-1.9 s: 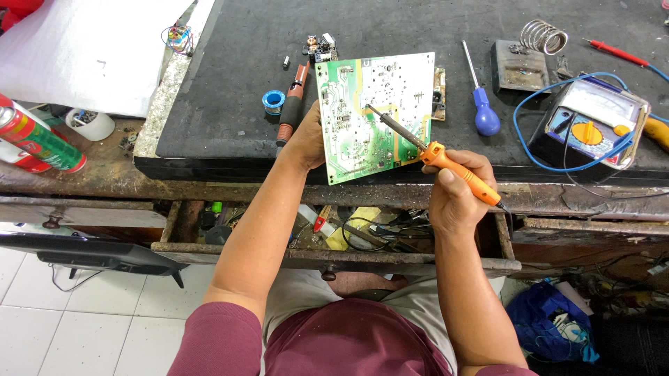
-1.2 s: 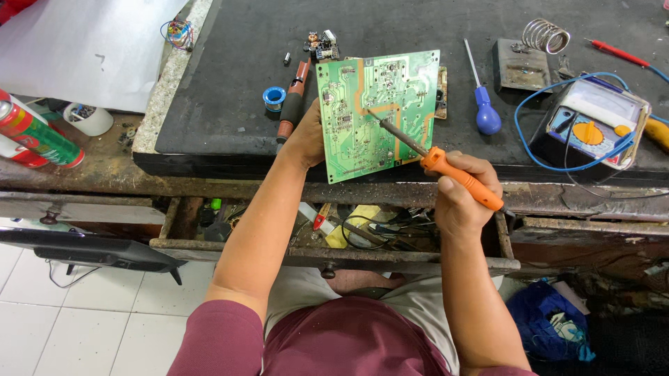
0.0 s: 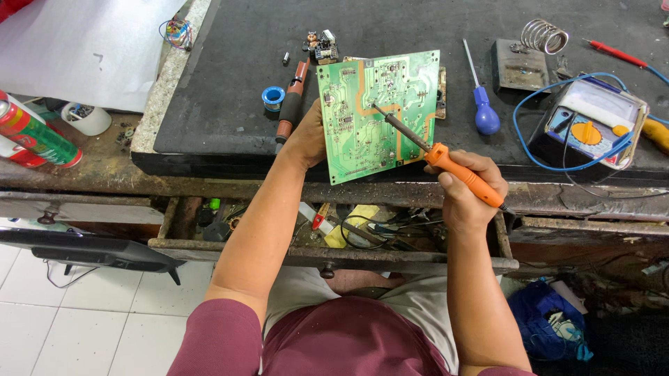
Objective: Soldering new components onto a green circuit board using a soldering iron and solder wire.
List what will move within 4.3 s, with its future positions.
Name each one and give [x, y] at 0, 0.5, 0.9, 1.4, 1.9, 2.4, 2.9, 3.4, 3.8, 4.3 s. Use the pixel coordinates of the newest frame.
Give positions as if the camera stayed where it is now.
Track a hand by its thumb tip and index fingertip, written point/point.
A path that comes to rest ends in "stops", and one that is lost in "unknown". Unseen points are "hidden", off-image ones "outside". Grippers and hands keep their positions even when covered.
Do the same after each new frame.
green and yellow circuit board: [377, 116] [379, 117] [379, 116] [379, 117] [376, 119] [377, 119] [367, 105] [385, 142] [389, 127] [388, 140]
orange-handled soldering iron: [439, 156] [442, 154] [435, 164] [451, 155] [438, 161] [435, 161] [426, 160] [621, 37] [567, 36] hidden
left hand: [357, 111]/[357, 84] [357, 111]/[357, 85] [358, 110]/[357, 84] [356, 111]/[354, 86] [354, 113]/[353, 89] [352, 113]/[351, 89] [358, 114]/[358, 90] [388, 147]/[400, 129] [394, 127]/[401, 123] [397, 136]/[385, 123]
right hand: [442, 181]/[458, 164] [444, 179]/[459, 163] [434, 190]/[451, 175] [456, 177]/[469, 163] [438, 186]/[457, 170] [433, 183]/[450, 170] [429, 182]/[449, 166] [641, 29]/[660, 40] [616, 35]/[599, 29] [500, 127]/[496, 155]

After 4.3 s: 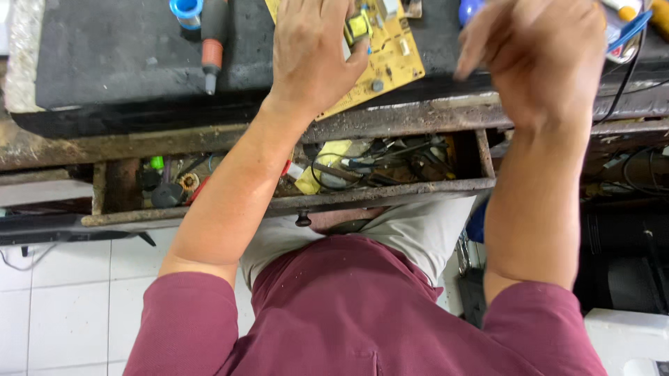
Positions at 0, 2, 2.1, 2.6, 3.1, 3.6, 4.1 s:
green and yellow circuit board: [353, 47] [370, 34] [371, 37] [365, 39] stops
yellow-handled screwdriver: hidden outside outside [518, 148] [479, 134] [504, 94] [471, 132]
small yellow transformer: [358, 26] [384, 25] [384, 29] stops
left hand: [364, 40]/[346, 22] [365, 85]/[364, 18] [362, 85]/[364, 21] [394, 76]/[363, 33] [397, 73]/[364, 35] [396, 71]/[363, 41] [388, 66]/[367, 41]
right hand: [513, 6]/[502, 52] outside [662, 244]/[665, 203] [518, 167]/[514, 136] [487, 147]/[480, 116] [504, 108]/[485, 80] [464, 145]/[454, 124]

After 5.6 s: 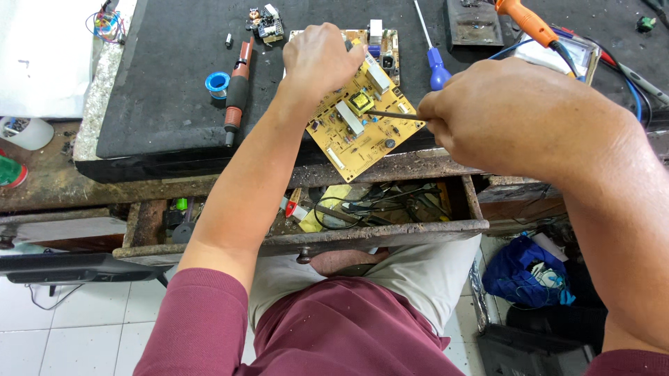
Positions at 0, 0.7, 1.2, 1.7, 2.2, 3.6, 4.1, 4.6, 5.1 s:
green and yellow circuit board: [358, 110] [351, 113] [352, 112] [355, 112] [355, 109] [366, 109] [365, 107] [372, 94] [317, 69]
yellow-handled screwdriver: [420, 118] [420, 165] [415, 146] [394, 84] [419, 147] [415, 144] [438, 134] [427, 212] [392, 191]
small yellow transformer: [361, 101] [359, 103] [359, 100] [356, 96] [355, 94] [359, 93] [362, 92] [349, 76] hidden
left hand: [359, 52]/[334, 71] [355, 114]/[346, 102] [362, 110]/[346, 110] [356, 98]/[342, 109] [353, 99]/[343, 107] [357, 98]/[352, 89] [362, 104]/[354, 90] [352, 81]/[353, 67] [312, 71]/[320, 59]
right hand: [449, 127]/[447, 135] [434, 194]/[426, 164] [430, 174]/[420, 147] [413, 88]/[407, 94] [428, 172]/[419, 149] [425, 172]/[416, 147] [453, 156]/[439, 139] [437, 220]/[431, 209] [533, 38]/[515, 41]

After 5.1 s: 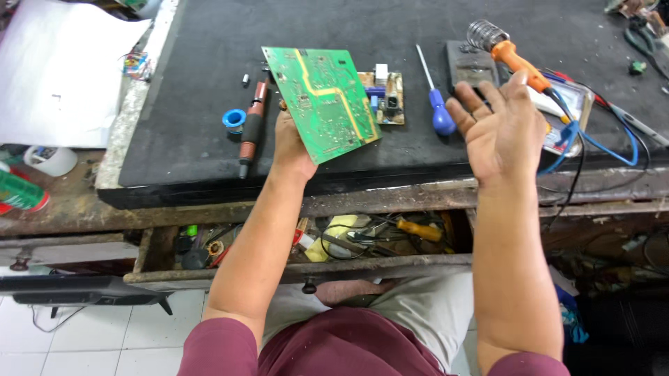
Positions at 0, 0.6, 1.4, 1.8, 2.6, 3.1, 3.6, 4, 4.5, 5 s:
orange-handled soldering iron: [504, 51] [524, 27] [433, 133] [402, 153] [392, 156] [377, 163] [377, 167] [372, 170] [398, 164] [398, 161]
left hand: [319, 104]/[328, 94] [305, 100]/[324, 96] [308, 92]/[326, 91] [306, 94]/[321, 92] [303, 97]/[317, 93] [303, 94]/[322, 91] [306, 93]/[327, 88] [308, 92]/[328, 87] [305, 95]/[325, 88] [294, 121]/[314, 112]
right hand: [527, 78]/[511, 78] [562, 18]/[553, 28] [457, 160]/[456, 136] [409, 171]/[423, 163] [397, 180]/[409, 170] [377, 190]/[390, 181] [376, 194]/[384, 185] [372, 193]/[373, 190] [401, 186]/[415, 177] [407, 180]/[417, 172]

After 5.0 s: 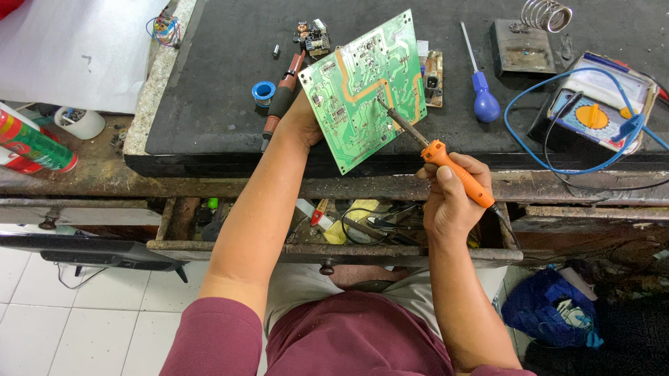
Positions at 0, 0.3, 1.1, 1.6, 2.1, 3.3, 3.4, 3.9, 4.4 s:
green and yellow circuit board: [365, 92] [364, 92] [362, 90] [362, 90] [362, 90] [378, 88] [405, 85] [481, 89] [490, 92]
orange-handled soldering iron: [435, 153] [434, 153] [434, 149] [428, 150] [423, 155] [413, 132] [444, 127] [554, 127] [558, 134]
small yellow transformer: hidden hidden hidden hidden hidden hidden hidden [316, 87] [273, 34]
left hand: [330, 101]/[350, 94] [335, 83]/[358, 76] [343, 75]/[364, 69] [342, 73]/[364, 67] [347, 76]/[365, 67] [404, 89]/[411, 83] [401, 91]/[408, 87] [324, 100]/[327, 84] [287, 45]/[279, 29]
right hand: [445, 173]/[455, 165] [444, 172]/[455, 164] [440, 171]/[452, 161] [431, 172]/[446, 162] [421, 179]/[440, 167] [373, 180]/[405, 154] [405, 169]/[427, 147] [520, 156]/[543, 150] [522, 157]/[551, 155]

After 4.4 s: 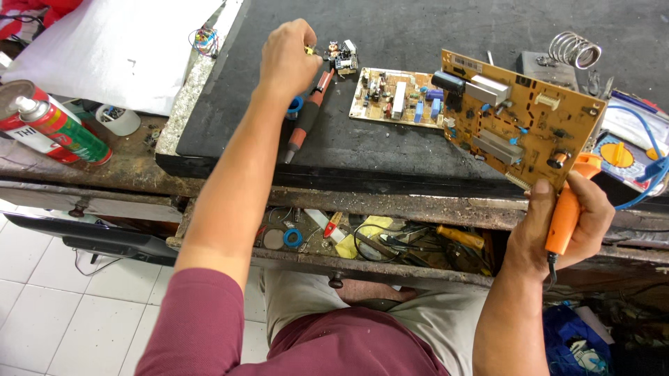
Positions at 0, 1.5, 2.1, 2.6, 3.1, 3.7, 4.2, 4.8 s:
green and yellow circuit board: [517, 120] [529, 115] [532, 103] [470, 112] [448, 125] [430, 134] [427, 119] [418, 122]
orange-handled soldering iron: [585, 166] [586, 158] [589, 170] [561, 132] [544, 138] [534, 137] [521, 128] [493, 130]
left hand: [320, 60]/[315, 46] [378, 112]/[385, 118] [383, 128]/[390, 112] [403, 117]/[403, 82] [377, 99]/[386, 105] [371, 101]/[373, 112] [380, 113]/[379, 95] [402, 159]/[406, 149]
right hand: [547, 186]/[577, 187] [550, 178]/[578, 172] [559, 172]/[590, 160] [534, 160]/[570, 148] [510, 163]/[552, 151] [506, 167]/[537, 151] [483, 157]/[521, 137] [460, 160]/[483, 140]

